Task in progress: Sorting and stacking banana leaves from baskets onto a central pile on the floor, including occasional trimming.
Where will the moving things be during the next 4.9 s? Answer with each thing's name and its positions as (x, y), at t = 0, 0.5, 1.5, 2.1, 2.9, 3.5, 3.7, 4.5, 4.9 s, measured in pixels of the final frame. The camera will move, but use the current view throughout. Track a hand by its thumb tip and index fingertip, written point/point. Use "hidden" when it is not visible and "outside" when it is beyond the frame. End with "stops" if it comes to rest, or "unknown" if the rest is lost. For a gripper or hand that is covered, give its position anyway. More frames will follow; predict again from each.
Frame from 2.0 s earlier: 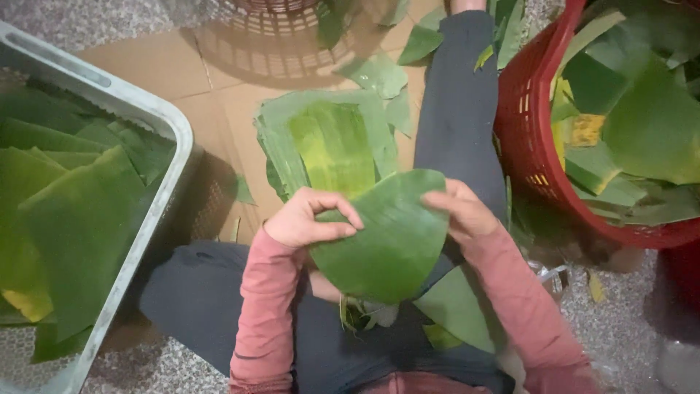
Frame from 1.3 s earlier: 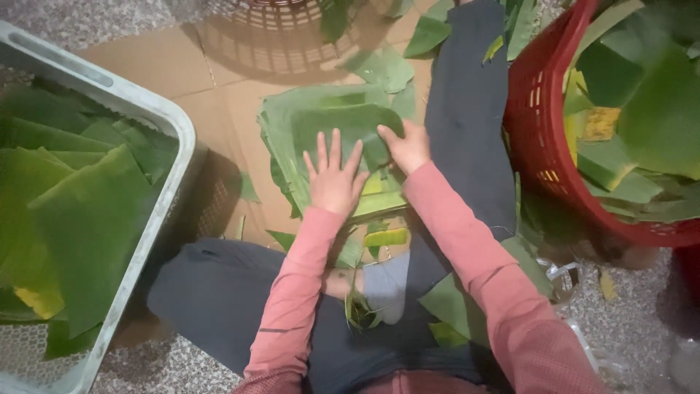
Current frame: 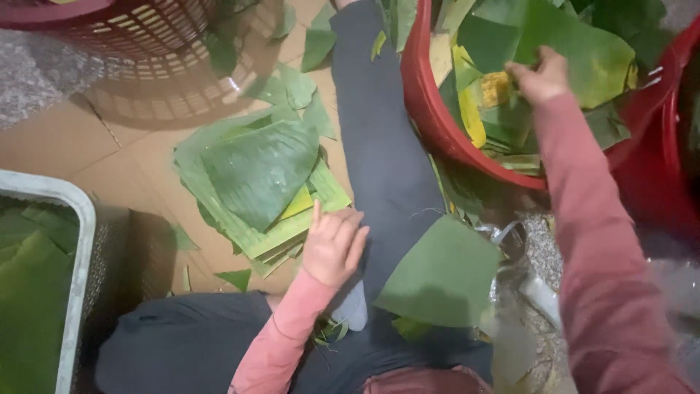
squarish dark green banana leaf piece: (489, 44) (518, 46) (238, 179) stops
large glossy banana leaf piece: (443, 276) (443, 276) (443, 276) (443, 276) (424, 278) (366, 242) (345, 231) (343, 171) (381, 201)
left hand: (365, 229)/(362, 215) (326, 230)/(326, 214) (165, 208)/(174, 192) (209, 208)/(207, 200) (346, 233)/(355, 238) (249, 239)/(242, 216) (246, 238)/(235, 219) (285, 215)/(277, 239) (320, 242)/(331, 236)
right hand: (511, 72)/(542, 51) (591, 20)/(583, 16) (307, 180)/(306, 172) (382, 235)/(366, 222) (399, 243)/(390, 239) (424, 227)/(414, 225) (402, 210)/(379, 187) (436, 211)/(417, 189) (426, 248)/(429, 228)

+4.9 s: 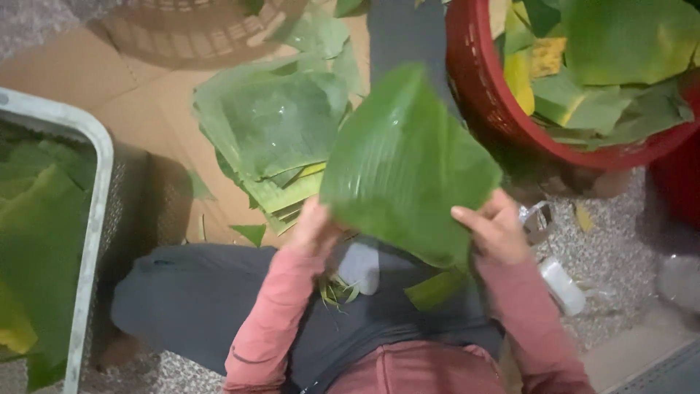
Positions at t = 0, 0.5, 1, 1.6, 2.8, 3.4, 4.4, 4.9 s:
large glossy banana leaf piece: (407, 170) (385, 180) (364, 148) (360, 109) (372, 138) (399, 162) (369, 179) (338, 224)
metal scissors: hidden (486, 222) (468, 216) (440, 263) (436, 240) (459, 225) (478, 194) (501, 208)
left hand: (346, 199)/(357, 195) (366, 212)/(357, 199) (359, 189)/(343, 181) (362, 168)/(353, 150) (390, 194)/(400, 203) (413, 217)/(415, 210) (375, 229)/(360, 226) (324, 251)/(315, 234)
right hand: (458, 217)/(464, 197) (511, 210)/(508, 202) (464, 227)/(476, 208) (454, 254)/(419, 254) (424, 254)/(427, 247) (458, 248)/(446, 235) (472, 208)/(472, 187) (398, 234)/(388, 214)

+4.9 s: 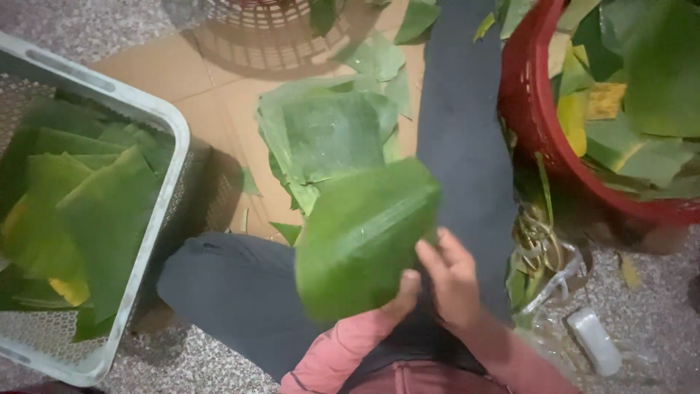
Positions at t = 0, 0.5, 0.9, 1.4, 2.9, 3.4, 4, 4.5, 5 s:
large glossy banana leaf piece: (364, 235) (348, 161) (328, 144) (314, 148) (324, 139) (327, 140) (329, 145) (326, 144) (320, 148)
left hand: (348, 260)/(342, 242) (245, 176)/(269, 171) (280, 160)/(272, 159) (274, 161)/(271, 165) (280, 163)/(273, 165) (226, 159)/(227, 175) (251, 181)/(245, 174) (293, 161)/(264, 161) (287, 169)/(272, 163)
right hand: (422, 253)/(415, 231) (383, 126)/(386, 115) (358, 112)/(364, 85) (308, 172)/(294, 145) (314, 172)/(306, 143) (308, 185)/(295, 158) (307, 186)/(299, 159) (326, 160)/(335, 122) (370, 149)/(379, 113)

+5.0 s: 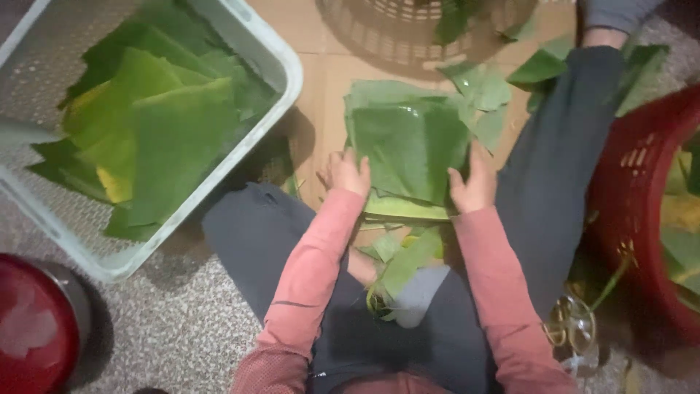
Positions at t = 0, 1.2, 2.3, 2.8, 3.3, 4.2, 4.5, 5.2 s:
large rectangular banana leaf sheet: (180, 144) (174, 127) (412, 143) (405, 139) stops
small yellow-edged banana leaf piece: hidden hidden hidden hidden hidden (467, 253) (495, 257) (479, 345)
left hand: (365, 157)/(351, 145) (192, 133)/(169, 101) (444, 209)/(439, 188) (430, 206)/(430, 185) (433, 206)/(432, 187) (480, 305)/(480, 285) (437, 289)/(442, 272) (438, 288)/(456, 287)
right hand: (451, 170)/(474, 141) (499, 177)/(504, 162) (467, 186)/(477, 174) outside (693, 261)/outside (511, 319)/(514, 287) (509, 307)/(509, 282) (500, 334)/(495, 319)

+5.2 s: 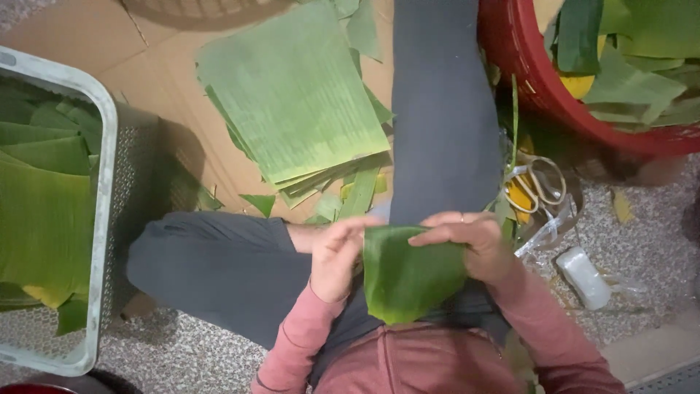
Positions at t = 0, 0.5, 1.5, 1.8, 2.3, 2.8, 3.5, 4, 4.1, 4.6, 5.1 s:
small yellow-edged banana leaf piece: (410, 271) (392, 252) (318, 117) (302, 111) stops
bunch of yellow and green leaf scraps: (574, 38) (574, 38) (574, 38) (574, 38) (574, 38) outside outside outside stops
left hand: (361, 233)/(378, 224) (375, 219)/(379, 214) (310, 117)/(286, 90) (304, 119)/(282, 92) (297, 118)/(290, 97) (295, 118)/(289, 96) (298, 121)/(293, 100) (304, 127)/(297, 109) (307, 128)/(300, 110) (306, 132)/(299, 114) (309, 136)/(301, 115)
right hand: (425, 252)/(416, 240) (393, 216)/(385, 211) (291, 69)/(310, 59) (411, 46)/(419, 36) (570, 78)/(583, 66) outside outside unknown

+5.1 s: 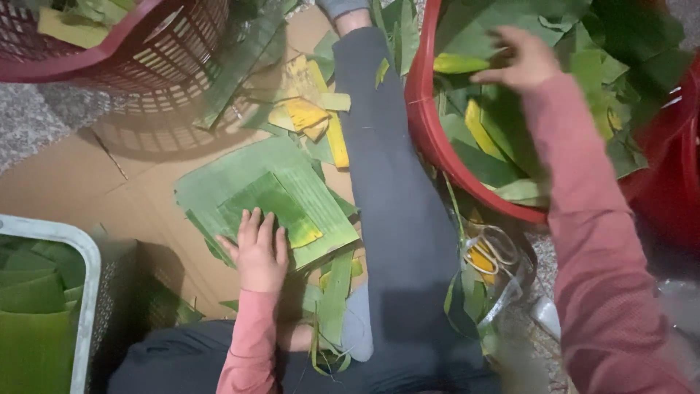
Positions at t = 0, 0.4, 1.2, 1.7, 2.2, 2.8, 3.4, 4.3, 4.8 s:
broad yellow-green banana leaf piece: (569, 104) (541, 110) (443, 270) (342, 218) (258, 191) (210, 179) stops
triangular green banana leaf piece: hidden hidden hidden hidden (409, 209) (397, 241) (270, 200) (266, 193) (274, 184)
left hand: (282, 232)/(272, 215) (283, 231)/(274, 216) (400, 276)/(403, 264) (283, 252)/(270, 228) (213, 214)/(163, 198) (288, 206)/(271, 180) (275, 245)/(290, 235) (285, 230)/(278, 217) (289, 226)/(281, 209)
right hand: (483, 91)/(492, 35) (579, 77)/(590, 63) (485, 238)/(487, 217) (379, 244)/(377, 200) (307, 180)/(301, 161) (393, 213)/(386, 193) (338, 234)/(353, 179) (343, 204)/(336, 185) (566, 109)/(574, 70)

